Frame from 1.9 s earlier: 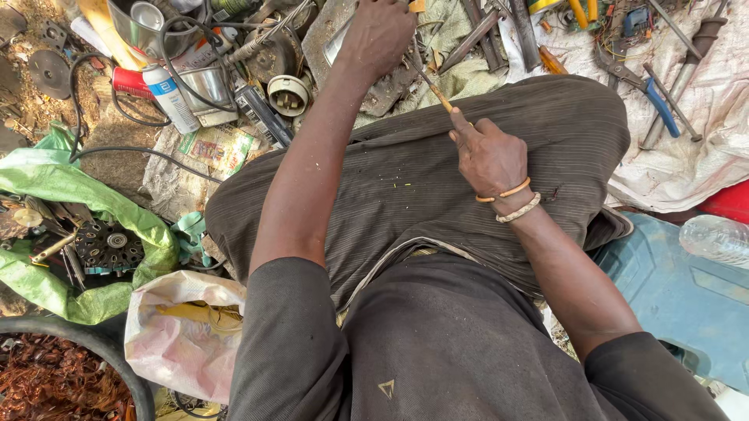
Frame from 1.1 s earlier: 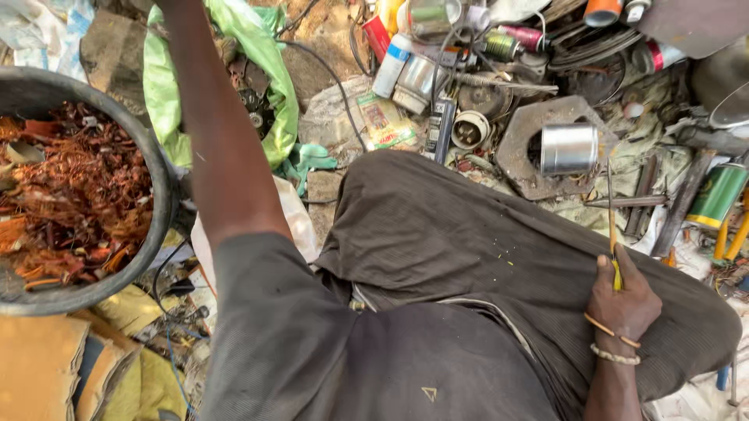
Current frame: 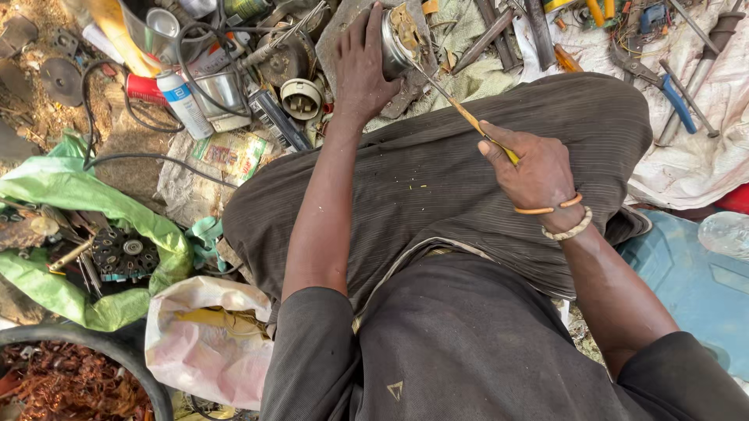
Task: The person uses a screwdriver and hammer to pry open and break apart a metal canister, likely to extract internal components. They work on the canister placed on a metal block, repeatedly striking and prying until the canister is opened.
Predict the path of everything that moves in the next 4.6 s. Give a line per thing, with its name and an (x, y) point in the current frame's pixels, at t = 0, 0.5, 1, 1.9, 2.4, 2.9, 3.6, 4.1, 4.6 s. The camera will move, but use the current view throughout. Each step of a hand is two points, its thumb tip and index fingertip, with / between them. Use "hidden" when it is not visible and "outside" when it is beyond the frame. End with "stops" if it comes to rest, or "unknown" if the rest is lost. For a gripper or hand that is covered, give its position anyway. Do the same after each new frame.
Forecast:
yellow-handled screwdriver: (466, 115) (447, 123) (454, 87) (453, 101) (452, 101) (462, 113) (464, 85) (497, 110) (509, 76)
shiny steel canister: (396, 42) (383, 46) (383, 49) (388, 67) (361, 41) (391, 45) (395, 42) (383, 43) (372, 29)
left hand: (399, 81)/(373, 3) (395, 93)/(375, 13) (395, 86)/(371, 3) (397, 41)/(414, 36) (414, 25)/(409, 26) outside (368, 3)/(365, 9) (313, 3)/(326, 7) outside
right hand: (480, 146)/(483, 123) (457, 160)/(464, 135) (479, 119)/(478, 98) (468, 138)/(470, 112) (464, 141)/(465, 111) (472, 145)/(475, 120) (475, 113)/(480, 89) (507, 148)/(513, 121) (522, 106)/(523, 77)

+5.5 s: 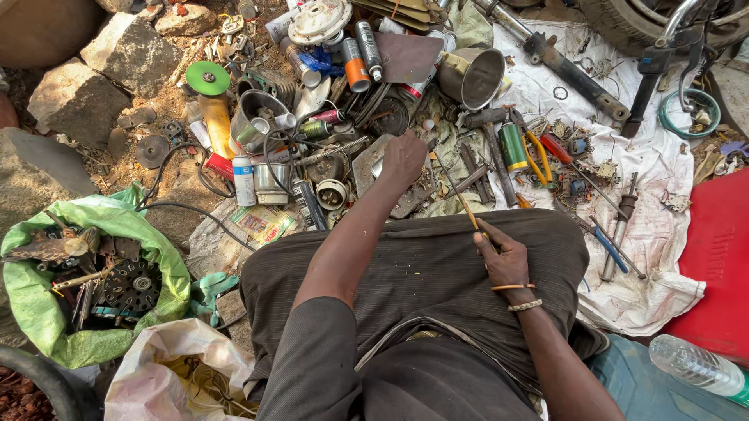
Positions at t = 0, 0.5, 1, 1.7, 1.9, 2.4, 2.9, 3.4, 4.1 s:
yellow-handled screwdriver: (468, 210) (463, 211) (464, 208) (458, 221) (462, 219) (457, 223) (419, 276) (410, 288) (410, 288)
shiny steel canister: (389, 170) (394, 177) (401, 175) (392, 184) (392, 184) (392, 184) (394, 191) (381, 189) (343, 224)
left hand: (411, 153)/(410, 153) (415, 159)/(414, 159) (410, 151)/(407, 146) (318, 205)/(323, 208) (195, 244)/(223, 255) (14, 210)/(3, 219) (400, 199)/(369, 174) (359, 182)/(380, 180) (347, 236)/(317, 208)
right hand: (475, 236)/(479, 219) (471, 235)/(475, 220) (473, 238)/(478, 222) (473, 242)/(479, 227) (477, 240)/(482, 226) (477, 244)/(482, 230) (444, 296)/(439, 277) (437, 308)/(437, 292) (413, 254)/(415, 244)

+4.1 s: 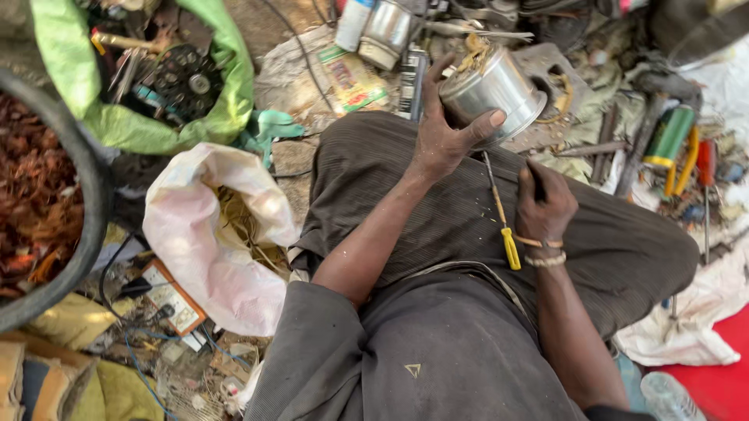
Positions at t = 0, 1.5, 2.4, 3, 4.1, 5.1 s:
yellow-handled screwdriver: (499, 207) (499, 207) (496, 196) (512, 217) (666, 159) (666, 159)
round white plastic jar base: (440, 60) (440, 60) (440, 60) (455, 80) (472, 90) (405, 264)
left hand: (491, 115)/(446, 52) (428, 26)/(422, 28) (406, 256)/(409, 242) (452, 79)/(448, 50) (442, 83)/(441, 78) (405, 241)/(408, 226)
right hand: (521, 164)/(529, 154) (516, 179)/(518, 171) (461, 240)/(465, 224) (509, 239)/(511, 224) (474, 260)/(486, 222) (436, 125)/(425, 139)

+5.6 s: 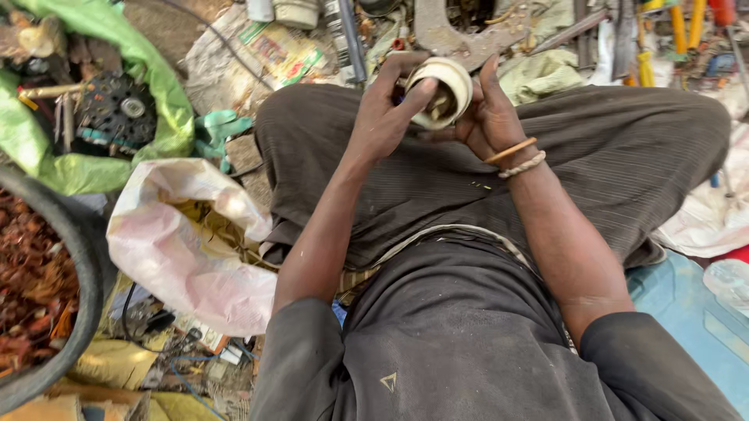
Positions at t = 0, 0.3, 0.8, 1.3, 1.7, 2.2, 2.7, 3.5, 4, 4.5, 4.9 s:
round white plastic jar base: (439, 92) (473, 82) (463, 95) (456, 32) (449, 14) (456, 10) (452, 13) (440, 27) stops
metal-handled hammer: (625, 35) (625, 35) (625, 35) (625, 35) outside (627, 17) outside (498, 22) (508, 1) (500, 2) (436, 38)
left hand: (428, 89)/(422, 60) (462, 118)/(458, 49) (469, 142)/(469, 53) (464, 70)/(455, 2) (457, 58)/outside (455, 58)/outside (462, 62)/outside (458, 69)/outside (460, 66)/outside (459, 69)/outside (459, 63)/(431, 1)
right hand: (483, 73)/(438, 76) (462, 106)/(489, 62) (478, 92)/(474, 81) (535, 48)/(546, 33) (585, 35)/(613, 29) (611, 53)/(643, 36) (620, 9)/(628, 25) (491, 82)/(499, 77) (492, 54)/(506, 44) (493, 51)/(509, 41) (450, 72)/(470, 77)

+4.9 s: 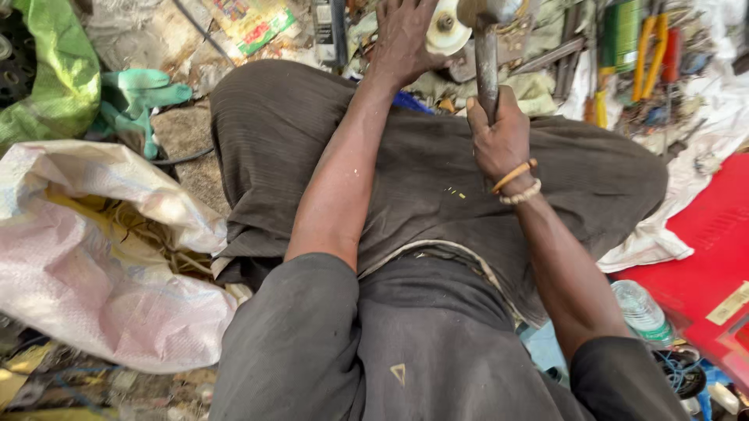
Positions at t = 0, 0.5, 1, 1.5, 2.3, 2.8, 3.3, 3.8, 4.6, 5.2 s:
round white plastic jar base: (446, 26) (449, 33) (452, 33) (450, 27) (465, 35) (455, 3) outside hidden hidden hidden
metal-handled hammer: (487, 64) (482, 74) (539, 60) (687, 96) (555, 52) (528, 105) (500, 117) (491, 108) (490, 116) (484, 124)
left hand: (445, 69)/outside (452, 74)/outside (449, 80)/outside (451, 82)/outside (456, 72)/outside (445, 3)/outside outside outside outside outside
right hand: (467, 94)/(479, 103) (467, 92)/(477, 95) (476, 93)/(486, 104) (497, 91)/(507, 101) (522, 98)/(524, 111) (521, 117)/(503, 137) (501, 111)/(484, 129) (494, 114)/(476, 132) (485, 132)/(509, 114) (467, 32)/(476, 28)

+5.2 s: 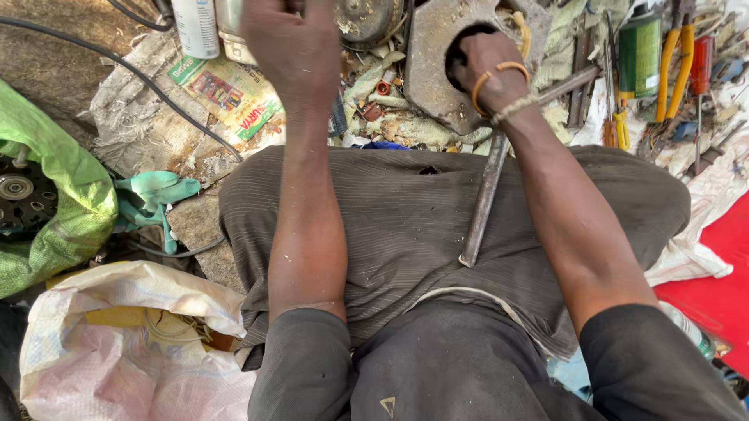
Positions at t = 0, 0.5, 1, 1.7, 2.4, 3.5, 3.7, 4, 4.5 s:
metal-handled hammer: (493, 170) (493, 170) (493, 170) (493, 161) (489, 201) (489, 201) (489, 201) (489, 201) (495, 147)
small metal blade and shaft assembly: hidden (478, 101) (486, 118) (417, 50) (510, 128) outside outside outside (416, 31)
left hand: outside/(312, 14) (486, 134)/(499, 84) (495, 129)/(501, 94) (422, 51)/(414, 32) (507, 130)/(514, 116) outside outside outside (429, 47)/(416, 19)
right hand: (463, 68)/(471, 61) (485, 124)/(495, 98) (490, 133)/(507, 114) (483, 158)/(513, 138) (517, 141)/(516, 125) (642, 79)/(648, 70) (484, 213)/(542, 168) (451, 192)/(461, 160) (480, 152)/(509, 127)

